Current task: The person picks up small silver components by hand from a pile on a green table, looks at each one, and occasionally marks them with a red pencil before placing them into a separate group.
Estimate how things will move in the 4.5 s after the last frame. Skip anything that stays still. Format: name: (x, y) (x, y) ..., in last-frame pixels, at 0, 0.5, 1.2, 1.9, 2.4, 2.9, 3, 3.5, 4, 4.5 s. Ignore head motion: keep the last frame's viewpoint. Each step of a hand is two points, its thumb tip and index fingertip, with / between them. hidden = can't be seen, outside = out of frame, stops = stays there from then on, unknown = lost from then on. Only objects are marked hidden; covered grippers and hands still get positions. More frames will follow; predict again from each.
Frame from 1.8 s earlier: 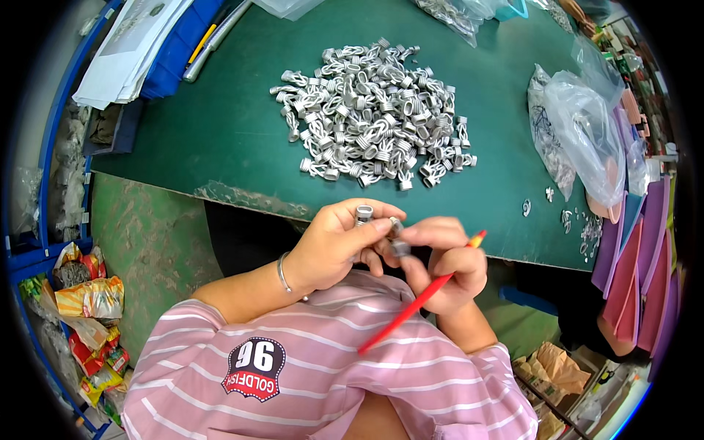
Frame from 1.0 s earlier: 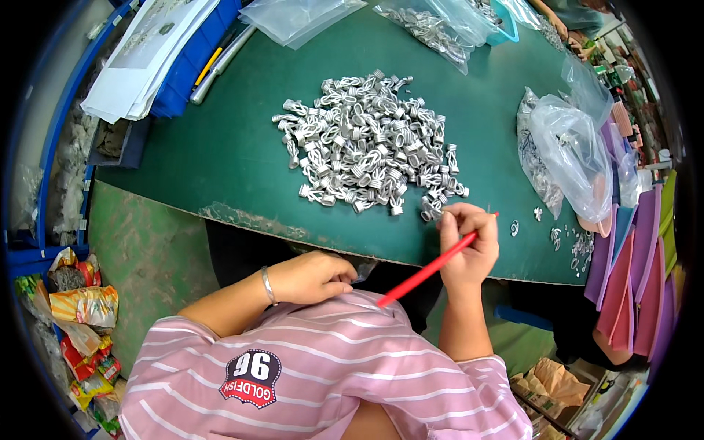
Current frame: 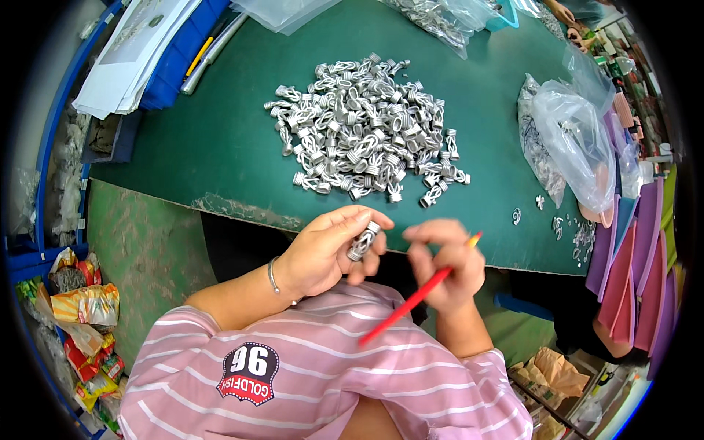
red pencil: (422, 294) (458, 281) (433, 297) (427, 272) (427, 292) (408, 298) (438, 302) (427, 232) (459, 282) (423, 287)
silver knotted component: (364, 241) (358, 235) (356, 235) (357, 229) (354, 243) (348, 230) (340, 245) hidden hidden hidden
silver knotted component: (432, 195) (417, 227) (393, 244) (367, 226) (365, 240) hidden hidden hidden hidden hidden
silver knotted component: hidden hidden hidden (409, 222) (394, 248) (386, 240) (364, 246) hidden hidden hidden
silver knotted component: hidden hidden hidden (433, 186) (433, 186) (433, 186) (433, 186) (439, 182) (410, 222) (402, 227)
left hand: (367, 217)/(384, 223) (390, 251)/(391, 224) (376, 240)/(390, 227) (391, 234)/(394, 219) (390, 259)/(393, 237) (372, 222)/(386, 218) (361, 222)/(379, 219) (319, 235)/(325, 229) (364, 265)/(372, 243) (380, 237)/(386, 215)
right hand: (404, 245)/(435, 258) (439, 220)/(459, 229) (423, 244)/(458, 256) (418, 223)/(444, 238) (406, 252)/(435, 248) (391, 268)/(440, 261) (435, 252)/(460, 251) (430, 199)/(450, 203) (431, 224)/(450, 228) (412, 247)/(450, 244)

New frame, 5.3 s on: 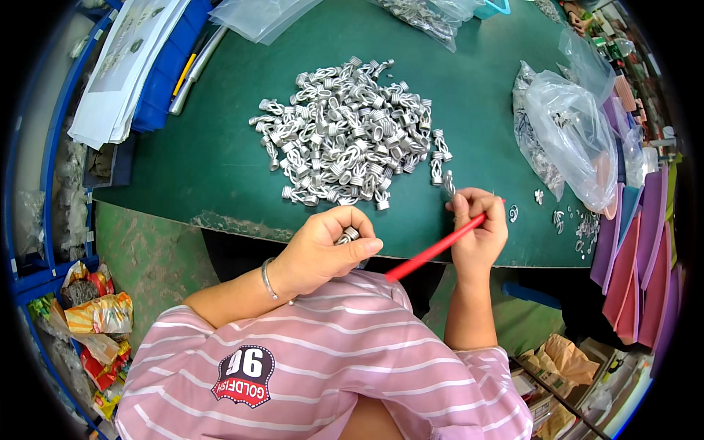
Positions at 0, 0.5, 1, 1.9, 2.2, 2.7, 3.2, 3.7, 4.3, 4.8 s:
red pencil: (442, 245) (423, 288) (416, 318) (418, 287) (409, 292) (412, 208) (403, 287) (396, 300) (411, 342) (428, 221)
silver knotted component: (348, 235) (355, 242) (352, 255) (351, 237) (339, 225) (330, 219) (345, 239) (322, 268) (310, 277) hidden
silver knotted component: (450, 185) (399, 241) (372, 247) hidden hidden hidden hidden hidden hidden hidden
silver knotted component: (437, 168) (437, 168) (437, 168) (397, 233) (392, 226) hidden hidden hidden hidden hidden
silver knotted component: hidden hidden hidden hidden hidden (411, 161) (387, 242) (373, 257) (347, 277) hidden
left hand: (375, 245)/(369, 238) (389, 252)/(394, 230) (370, 221)/(392, 227) (391, 249)/(391, 226) (374, 223)/(384, 209) (365, 217)/(362, 215) (381, 246)/(381, 227) (365, 267)/(363, 250) (336, 266)/(352, 258) (324, 235)/(325, 231)
right hand: (456, 196)/(471, 211) (409, 245)/(440, 247) (391, 280)/(438, 279) (405, 235)/(433, 237) (399, 251)/(437, 259) (415, 172)/(434, 173) (402, 232)/(418, 233) (382, 261)/(411, 251) (384, 317)/(420, 289) (408, 205)/(432, 201)

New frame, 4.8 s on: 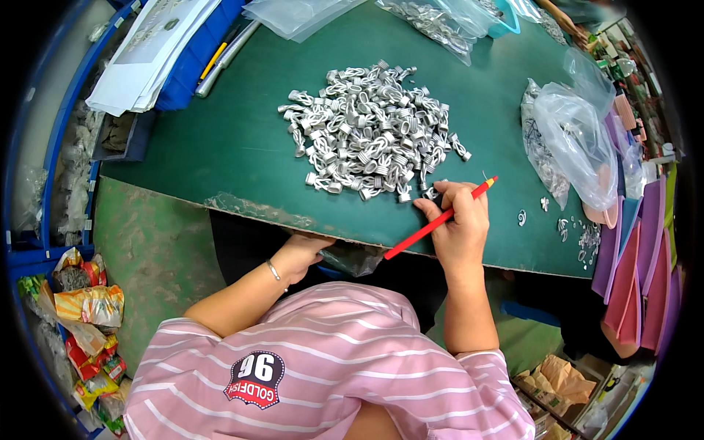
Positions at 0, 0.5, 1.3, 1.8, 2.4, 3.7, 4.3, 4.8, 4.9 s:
red pencil: (442, 218) (453, 271) (425, 233) (453, 260) (428, 278) (423, 267) (444, 215) (453, 237) (457, 255)
silver knotted component: (433, 192) (403, 245) (339, 252) (353, 233) (359, 238) (350, 248) (333, 272) hidden hidden
silver knotted component: (404, 189) (404, 189) (404, 189) (407, 225) (396, 243) hidden hidden hidden hidden
silver knotted component: hidden hidden hidden (424, 176) (424, 176) (393, 242) hidden hidden hidden
silver knotted component: hidden hidden hidden hidden hidden (424, 177) (424, 177) (425, 196) (416, 213)
left hand: (334, 235)/(335, 231) (383, 258)/(387, 233) (350, 222)/(358, 225) (383, 241)/(382, 218) (376, 239)/(389, 229) (383, 256)/(382, 234) (344, 273)/(362, 264) (353, 278)/(359, 272) (366, 276)/(371, 273)
right hand: (423, 203)/(447, 198) (429, 239)/(446, 240) (408, 208)/(433, 217) (430, 223)/(449, 234) (395, 258)/(440, 251) (398, 247)/(427, 244) (428, 196)/(452, 198) (444, 199)/(459, 210) (436, 214)/(454, 223)

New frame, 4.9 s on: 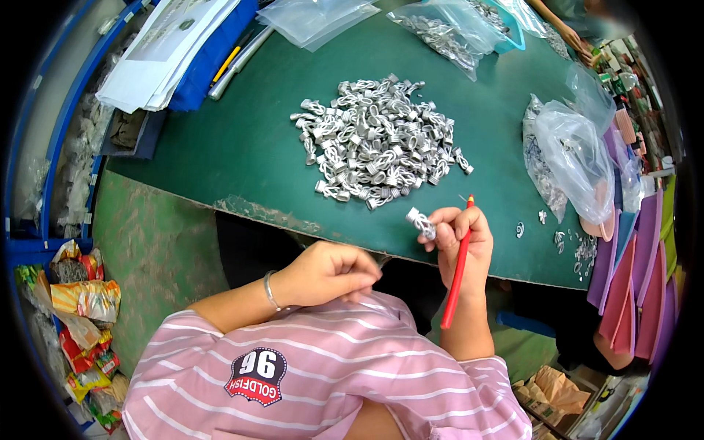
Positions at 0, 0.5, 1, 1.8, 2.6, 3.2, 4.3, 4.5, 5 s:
red pencil: (459, 264) (423, 287) (414, 220) (427, 272) (427, 310) (432, 266) (411, 249) (405, 233) (416, 275)
silver knotted component: (421, 223) (374, 232) (334, 227) (351, 239) (349, 267) hidden hidden hidden hidden
silver knotted component: hidden hidden (396, 189) (392, 241) (380, 275) hidden hidden hidden hidden
silver knotted component: hidden hidden hidden hidden (424, 229) (418, 236) (325, 251) (321, 226) (349, 251)
silver knotted component: hidden hidden hidden hidden hidden hidden (381, 210) (383, 210) (387, 252)
left hand: (370, 282)/(375, 279) (360, 224)/(369, 212) (361, 230)/(357, 221) (383, 249)/(382, 235) (376, 253)/(391, 249) (364, 283)/(371, 269) (318, 211)/(341, 230) (329, 226)/(339, 224) (378, 259)/(381, 241)
right hand: (440, 224)/(457, 234) (386, 267)/(430, 270) (403, 205)/(409, 199) (406, 250)/(432, 235) (403, 281)/(439, 284) (419, 239)/(441, 246) (392, 228)/(415, 233) (389, 216)/(405, 219) (395, 254)/(421, 255)

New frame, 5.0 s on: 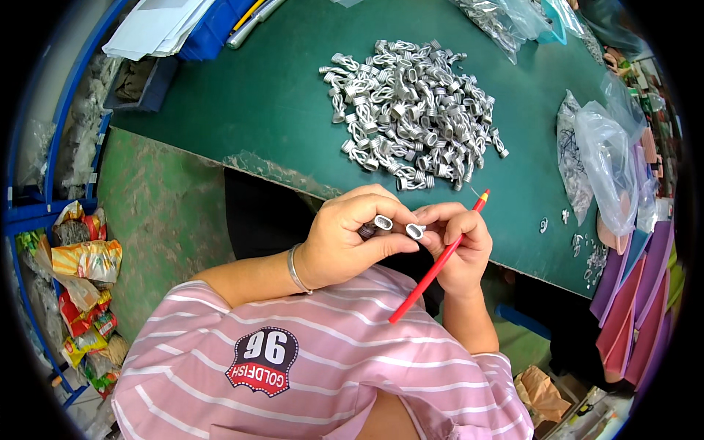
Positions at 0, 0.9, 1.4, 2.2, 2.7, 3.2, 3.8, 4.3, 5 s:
red pencil: (441, 260) (444, 259) (444, 264) (438, 228) (440, 266) (437, 278) (438, 228) (440, 259) (444, 261)
silver knotted component: (376, 225) (369, 222) (365, 225) (359, 211) (384, 233) (367, 243) hidden hidden hidden
silver knotted component: hidden (415, 183) (415, 183) (415, 199) (421, 240) (407, 237) hidden hidden hidden
silver knotted component: hidden hidden hidden (411, 182) (411, 182) (411, 182) (419, 186) (409, 227) (415, 225)
left hand: (403, 237)/(410, 218) (393, 234)/(400, 218) (390, 233)/(395, 220) (384, 231)/(381, 212) (413, 249)/(419, 231) (388, 224)/(403, 220) (364, 225)/(371, 216) (398, 240)/(405, 215) (391, 217)/(392, 230)
right hand: (421, 234)/(449, 238) (427, 236)/(466, 242) (426, 235)/(458, 247) (427, 214)/(442, 215) (426, 240)/(451, 243) (408, 255)/(445, 261) (433, 201)/(447, 213) (422, 233)/(447, 240) (426, 233)/(459, 234)

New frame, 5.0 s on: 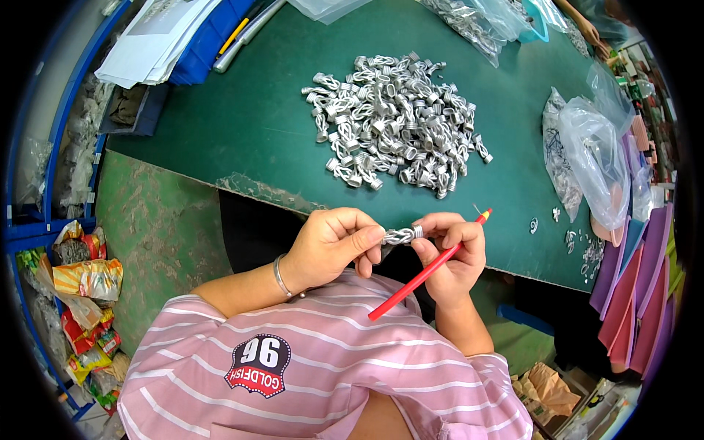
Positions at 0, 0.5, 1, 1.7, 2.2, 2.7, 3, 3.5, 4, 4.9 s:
red pencil: (431, 268) (431, 268) (426, 264) (475, 263) (469, 257) (421, 272) (488, 202) (542, 58) (435, 213) (461, 220)
silver knotted component: (400, 235) (404, 238) (403, 235) (389, 228) (390, 229) (387, 233) (455, 144) hidden hidden hidden
left hand: (377, 230)/(379, 241) (380, 242)/(384, 241) (385, 250)/(385, 248) (388, 245)/(398, 227) (387, 248)/(398, 230) (389, 255)/(387, 235) (389, 240)/(390, 224) (358, 219)/(353, 194) (388, 181)/(386, 150) (405, 211)/(409, 194)
right hand: (413, 242)/(444, 241) (416, 240)/(444, 242) (411, 235)/(437, 238) (446, 238)/(448, 224) (416, 235)/(424, 238) (391, 235)/(404, 225) (474, 141)/(493, 143) (512, 17)/(514, 17) (422, 184)/(434, 173) (459, 187)/(477, 191)

